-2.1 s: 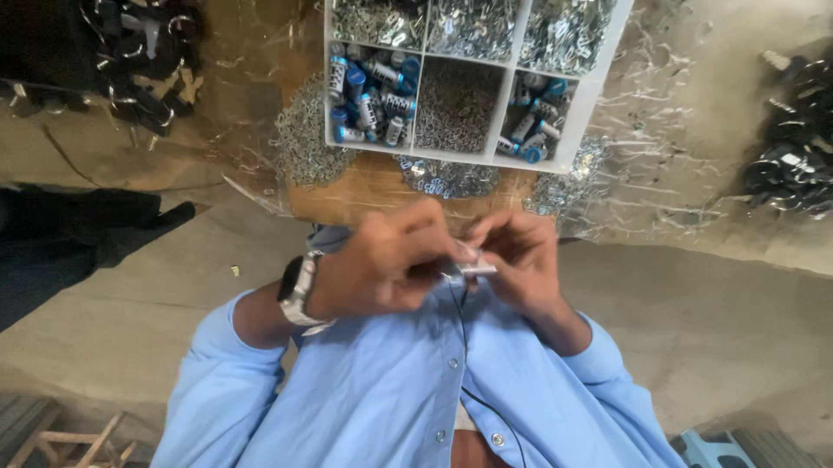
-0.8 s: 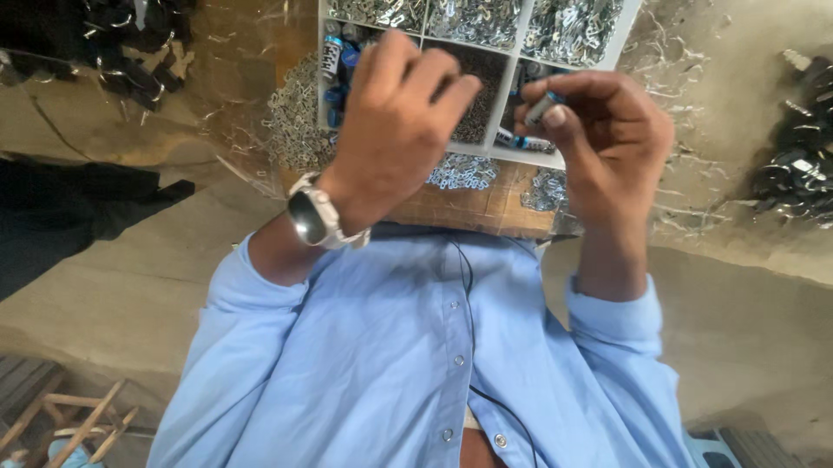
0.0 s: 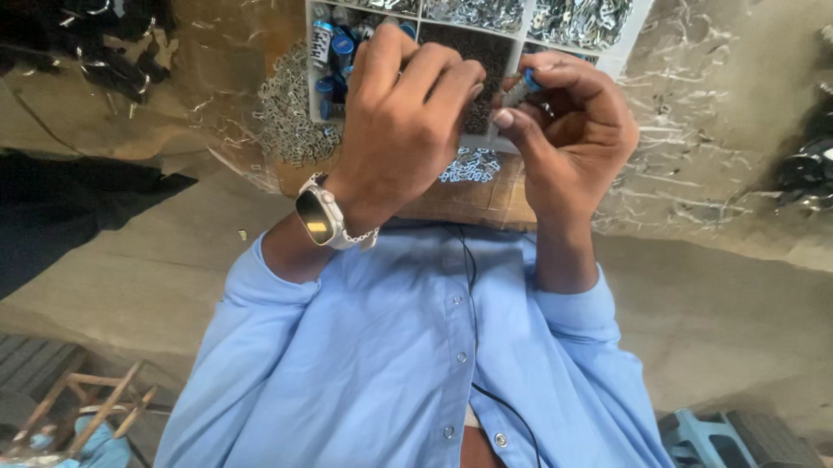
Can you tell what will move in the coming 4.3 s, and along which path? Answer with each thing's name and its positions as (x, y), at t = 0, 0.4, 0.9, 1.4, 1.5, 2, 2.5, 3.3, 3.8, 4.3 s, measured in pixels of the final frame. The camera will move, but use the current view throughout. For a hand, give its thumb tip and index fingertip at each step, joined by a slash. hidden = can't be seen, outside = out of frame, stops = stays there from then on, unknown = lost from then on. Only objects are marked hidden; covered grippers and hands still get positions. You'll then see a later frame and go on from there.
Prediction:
silver lock cylinder with blue cap: (521, 88) (525, 95) (516, 102) (523, 86) (520, 85) (516, 95) (511, 105) (524, 75) (514, 88) (514, 96)
left hand: (466, 91)/(471, 75) (475, 96)/(469, 84) (494, 101)/(490, 84) (476, 87)/(463, 72) (482, 90)/(468, 79) (493, 97)/(487, 83) (489, 106)/(474, 103) (465, 86)/(475, 65) (476, 93)/(469, 79) (498, 94)/(490, 67)
right hand: (502, 104)/(539, 70) (503, 109)/(541, 76) (498, 120)/(531, 95) (505, 104)/(541, 68) (507, 103)/(541, 68) (500, 110)/(530, 85) (494, 116)/(528, 101) (508, 97)/(542, 53) (499, 107)/(532, 71) (493, 109)/(529, 84)

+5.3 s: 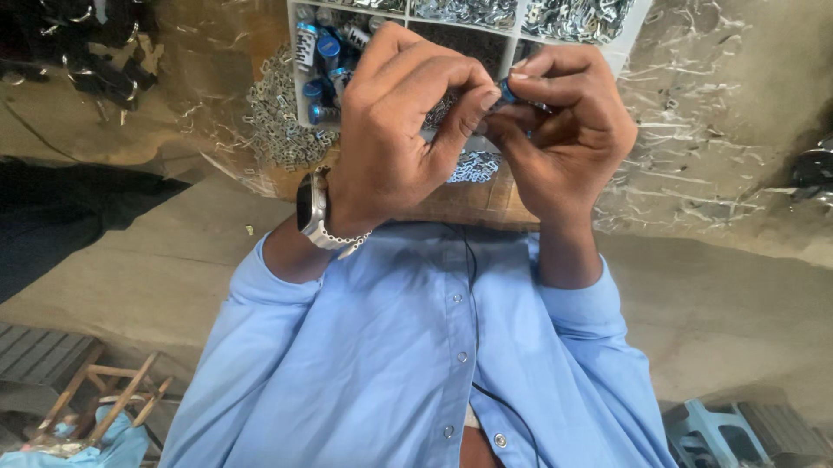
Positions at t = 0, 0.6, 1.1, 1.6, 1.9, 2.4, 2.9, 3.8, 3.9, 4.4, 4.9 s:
silver lock cylinder with blue cap: (505, 94) (504, 96) (519, 72) (506, 87) (513, 79) (515, 86) (511, 95) (516, 78) stops
left hand: (496, 92)/(479, 88) (489, 101)/(478, 91) (470, 82)/(455, 71) (477, 109)/(474, 92) (475, 92)/(464, 75) (482, 95)/(485, 68) (480, 118)/(481, 101) (560, 358)/(589, 337) (563, 432)/(611, 401) (529, 454)/(594, 439) (527, 444)/(581, 447)
right hand: (484, 106)/(519, 86) (480, 112)/(508, 89) (503, 89)/(538, 48) (496, 104)/(517, 80) (500, 96)/(525, 64) (498, 97)/(536, 79) (490, 105)/(526, 99) (501, 96)/(532, 52) stops

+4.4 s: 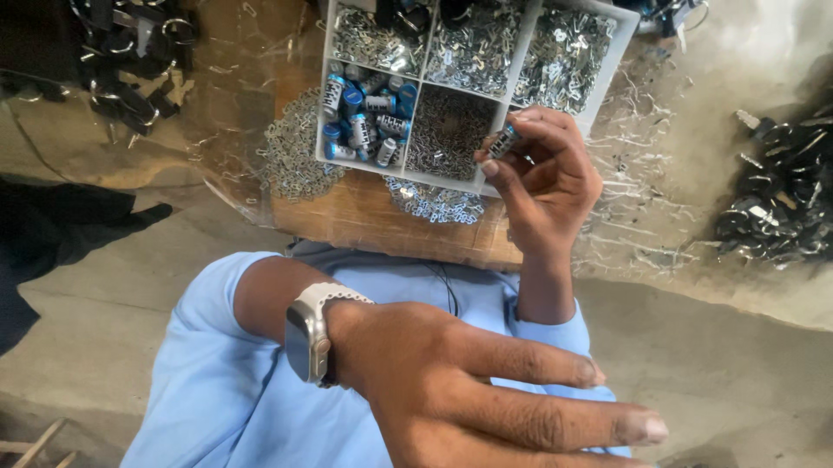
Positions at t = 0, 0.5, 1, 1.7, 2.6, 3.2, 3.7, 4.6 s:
left hand: (537, 455)/(591, 442) (536, 444)/(581, 448) outside/(560, 458) (578, 416)/(625, 401) (418, 302)/(451, 286) (396, 303)/(417, 289) (416, 315)/(426, 287) (447, 294)/(432, 278)
right hand: (487, 158)/(515, 124) (489, 155)/(514, 123) (488, 156)/(513, 121) (487, 155)/(512, 120) (489, 164)/(521, 131) (501, 158)/(533, 131) (512, 160)/(546, 172) (493, 153)/(524, 119)

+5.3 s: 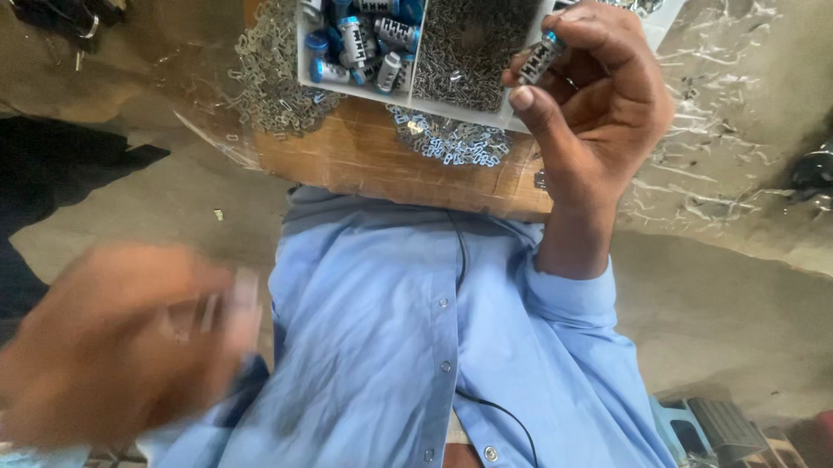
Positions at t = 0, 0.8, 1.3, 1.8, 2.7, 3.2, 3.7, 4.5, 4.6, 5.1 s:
silver lock cylinder with blue cap: (540, 58) (541, 62) (556, 56) (563, 65) (533, 92) (592, 259) (546, 252) (616, 232) (589, 251) (510, 257)
black-headed keys on a ring: hidden hidden hidden hidden hidden hidden (537, 231) (588, 196) stops
left hand: (290, 273)/(280, 232) (323, 278)/(322, 252) (420, 186)/(425, 165) (479, 61)/(475, 53) (521, 94)/(492, 64) (728, 179)/(761, 169) (520, 218)/(543, 200) (441, 202)/(459, 190) (438, 203)/(462, 190) (467, 214)/(480, 173)
right hand: (517, 85)/(560, 28) (518, 90)/(565, 30) (532, 88)/(585, 22) (562, 83)/(595, 33) (505, 98)/(557, 68) (575, 272)/(614, 255) (529, 261)/(562, 240) (593, 249)/(639, 227) (568, 268)/(607, 242) (496, 276)/(520, 243)

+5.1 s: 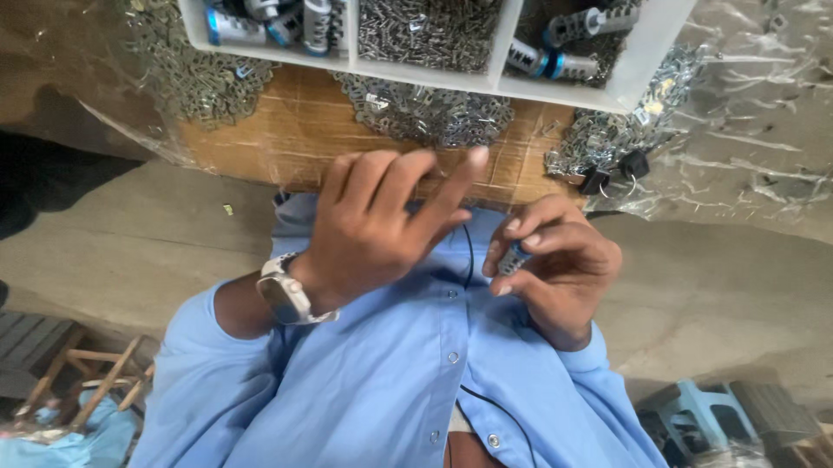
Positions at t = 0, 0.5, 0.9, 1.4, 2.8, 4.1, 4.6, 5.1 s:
silver lock cylinder with blue cap: (514, 257) (466, 236) (468, 234) (424, 237) (451, 250) (494, 252) (455, 232) (435, 219)
left hand: (458, 205)/(468, 152) (382, 219)/(382, 215) (443, 240)/(437, 231) (380, 250)/(386, 241) (334, 210)/(326, 210) (455, 241)/(464, 234) (432, 234)/(432, 227) (412, 231)/(402, 219)
right hand: (496, 282)/(525, 240) (452, 262)/(477, 215) (454, 256)/(474, 220) (417, 262)/(426, 221) (445, 271)/(461, 227) (487, 279)/(513, 236) (449, 254)/(461, 209) (431, 246)/(444, 198)

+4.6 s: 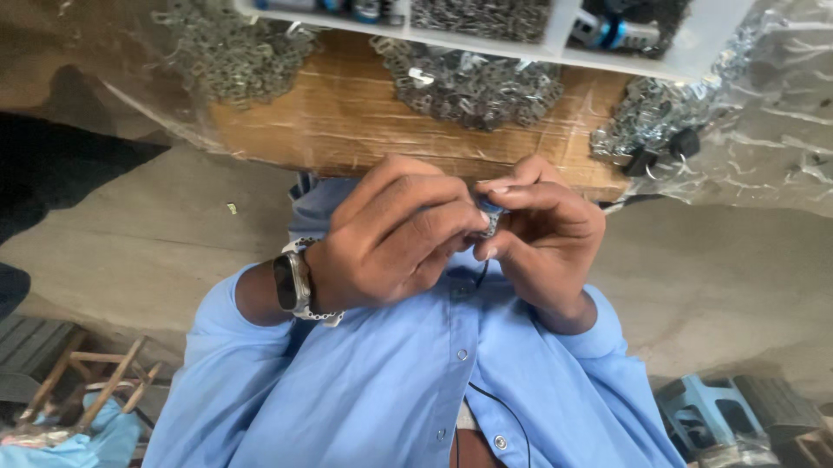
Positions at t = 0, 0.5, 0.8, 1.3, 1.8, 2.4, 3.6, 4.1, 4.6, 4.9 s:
silver lock cylinder with blue cap: (488, 218) (468, 205) (472, 209) (472, 213) (477, 221) (472, 227) (484, 237) (519, 227) (473, 224) (436, 250)
left hand: (471, 219)/(477, 209) (450, 216)/(445, 201) (453, 214)/(450, 207) (348, 133)/(356, 111) (445, 251)/(471, 232) (420, 255)/(435, 250) (347, 155)/(352, 161) (494, 239)/(513, 230) (442, 244)/(472, 236) (432, 259)/(435, 221)
right hand: (481, 242)/(494, 194) (464, 234)/(478, 183) (466, 232)/(481, 190) (466, 236)/(477, 184) (474, 237)/(479, 205) (466, 252)/(477, 204) (476, 258)/(491, 217) (505, 256)/(527, 219) (467, 261)/(476, 218) (443, 273)/(440, 232)

